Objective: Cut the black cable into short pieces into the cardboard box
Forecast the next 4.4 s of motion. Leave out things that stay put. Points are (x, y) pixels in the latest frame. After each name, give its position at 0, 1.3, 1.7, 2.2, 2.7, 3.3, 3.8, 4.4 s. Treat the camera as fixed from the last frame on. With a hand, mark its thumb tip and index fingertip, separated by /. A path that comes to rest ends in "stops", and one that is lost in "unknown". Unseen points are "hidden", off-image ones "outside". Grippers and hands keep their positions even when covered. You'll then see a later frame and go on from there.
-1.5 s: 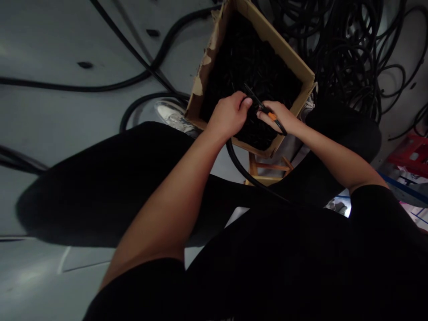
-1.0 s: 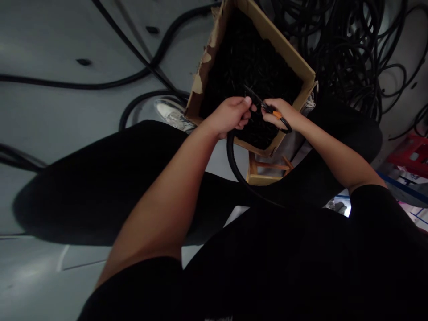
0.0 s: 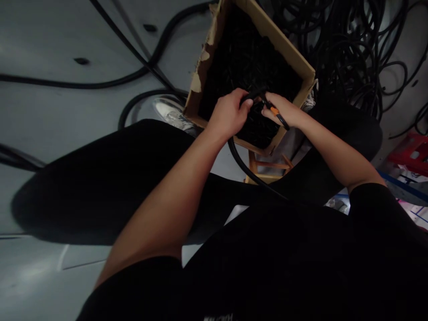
black scissors with orange band: (267, 105) (269, 109) (275, 107) (281, 89) (269, 107) (268, 107) (270, 108) (277, 89)
long black cable: (236, 156) (225, 160) (231, 160) (241, 154) (236, 157) (230, 157) (231, 158) (242, 150)
left hand: (253, 100)/(251, 101) (259, 104)/(253, 116) (261, 102)/(255, 112) (266, 101)/(253, 102) (260, 100)/(254, 102) (248, 96)/(243, 106) (252, 94)/(247, 102) (257, 92)/(246, 95)
right hand: (257, 111)/(255, 108) (260, 122)/(265, 117) (262, 120)/(267, 115) (261, 85)/(267, 92) (259, 112)/(264, 111) (254, 114)/(264, 114) (261, 116)/(267, 115) (252, 94)/(260, 98)

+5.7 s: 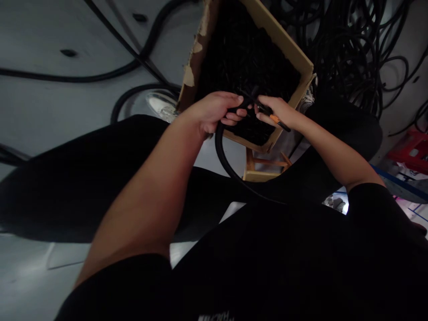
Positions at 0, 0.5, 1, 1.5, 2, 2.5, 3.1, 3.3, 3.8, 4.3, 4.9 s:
black scissors with orange band: (265, 109) (266, 107) (273, 76) (264, 100) (262, 102) (268, 93) (265, 100) (265, 100) (266, 100) (269, 86) (265, 99)
long black cable: (221, 155) (222, 153) (237, 148) (230, 150) (225, 152) (231, 153) (232, 151) (232, 152) (224, 152) (233, 155) (233, 151)
left hand: (254, 99)/(244, 106) (258, 96)/(248, 105) (262, 93)/(246, 95) (255, 96)/(243, 95) (243, 94)/(240, 103) (265, 100)/(250, 99) (253, 85)/(240, 90) (261, 93)/(245, 95) (247, 90)/(243, 102) (260, 101)/(250, 100) (257, 92)/(242, 94)
right hand: (258, 116)/(259, 113) (258, 114)/(261, 111) (250, 75)/(259, 85) (250, 108)/(255, 107) (247, 111)/(258, 110) (241, 100)/(254, 102) (253, 110)/(258, 105) (248, 107)/(259, 105) (258, 107)/(258, 109) (247, 81)/(254, 91) (249, 107)/(258, 105)

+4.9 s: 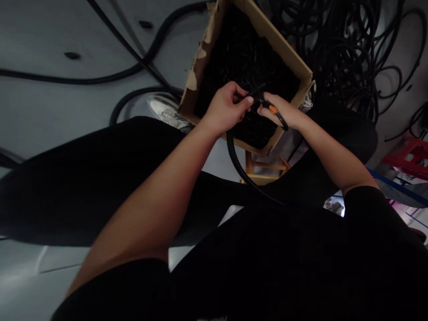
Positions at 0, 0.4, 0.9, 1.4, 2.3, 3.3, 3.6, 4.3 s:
black scissors with orange band: (265, 103) (264, 103) (269, 102) (270, 95) (266, 100) (273, 90) (271, 87) (268, 103)
left hand: (258, 97)/(243, 99) (249, 93)/(238, 96) (251, 92)/(242, 103) (259, 110)/(248, 103) (256, 97)/(242, 97) (264, 99)/(251, 105) (266, 95)/(250, 104) (258, 99)/(249, 103)
right hand: (250, 111)/(259, 110) (245, 111)/(260, 113) (262, 116)/(262, 112) (246, 98)/(259, 103) (247, 107)/(261, 108) (249, 98)/(259, 100) (246, 81)/(257, 87) (255, 110)/(255, 106)

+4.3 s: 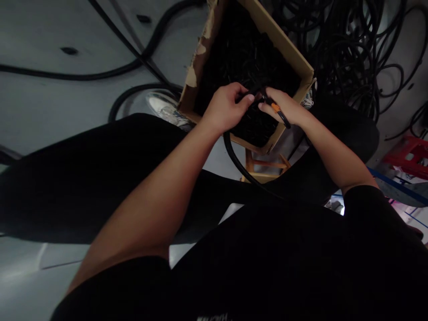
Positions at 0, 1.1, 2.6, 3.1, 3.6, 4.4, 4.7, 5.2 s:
black scissors with orange band: (269, 101) (271, 103) (276, 69) (276, 68) (278, 69) (265, 99) (266, 101) (262, 104)
long black cable: (231, 153) (221, 152) (234, 140) (235, 140) (241, 140) (233, 148) (228, 150) (228, 152)
left hand: (258, 96)/(249, 100) (248, 100)/(242, 109) (249, 65)/(250, 80) (256, 72)/(260, 85) (268, 88)/(263, 93) (241, 68)/(246, 93) (255, 94)/(246, 101) (248, 94)/(246, 93)
right hand: (256, 108)/(255, 104) (268, 115)/(264, 115) (257, 57)/(246, 80) (258, 64)/(241, 65) (258, 62)/(244, 80) (250, 110)/(246, 100) (251, 111)/(247, 103) (252, 119)/(255, 111)

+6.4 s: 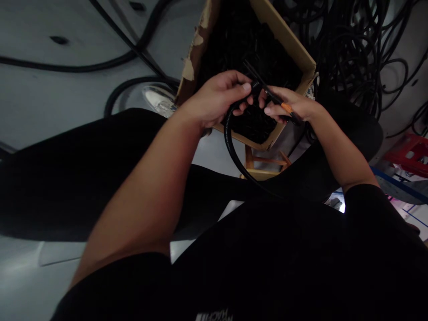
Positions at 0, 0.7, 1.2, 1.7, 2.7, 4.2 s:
black scissors with orange band: (274, 95) (277, 101) (274, 99) (273, 100) (270, 100) (268, 103)
long black cable: (229, 144) (224, 145) (227, 143) (225, 144) (233, 136) (230, 147)
left hand: (261, 85)/(254, 95) (264, 85)/(243, 98) (254, 79)/(248, 90) (259, 75)/(251, 102) (249, 73)/(232, 69) (258, 90)/(246, 91)
right hand: (257, 113)/(261, 106) (261, 121)/(270, 109) (260, 109)/(249, 103) (260, 109)/(259, 114) (255, 110)/(258, 110) (254, 119)/(262, 108)

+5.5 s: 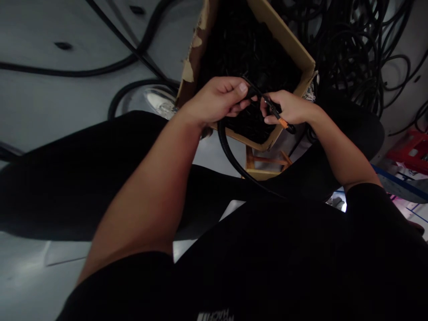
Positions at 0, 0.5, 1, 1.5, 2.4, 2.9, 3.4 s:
black scissors with orange band: (271, 105) (272, 101) (273, 85) (258, 86) (250, 76) (252, 53) (275, 93)
long black cable: (224, 146) (228, 146) (243, 140) (261, 135) (261, 143) (265, 129) (267, 143)
left hand: (257, 82)/(248, 103) (258, 82)/(250, 98) (256, 83)/(253, 87) (253, 83)/(242, 79) (234, 67)/(226, 62) (238, 111)/(233, 104) (246, 181)/(242, 182)
right hand: (261, 123)/(262, 116) (257, 120)/(265, 114) (249, 98)/(258, 93) (233, 106)/(243, 92) (226, 95)/(242, 81) (218, 44)/(246, 46) (236, 92)/(264, 82)

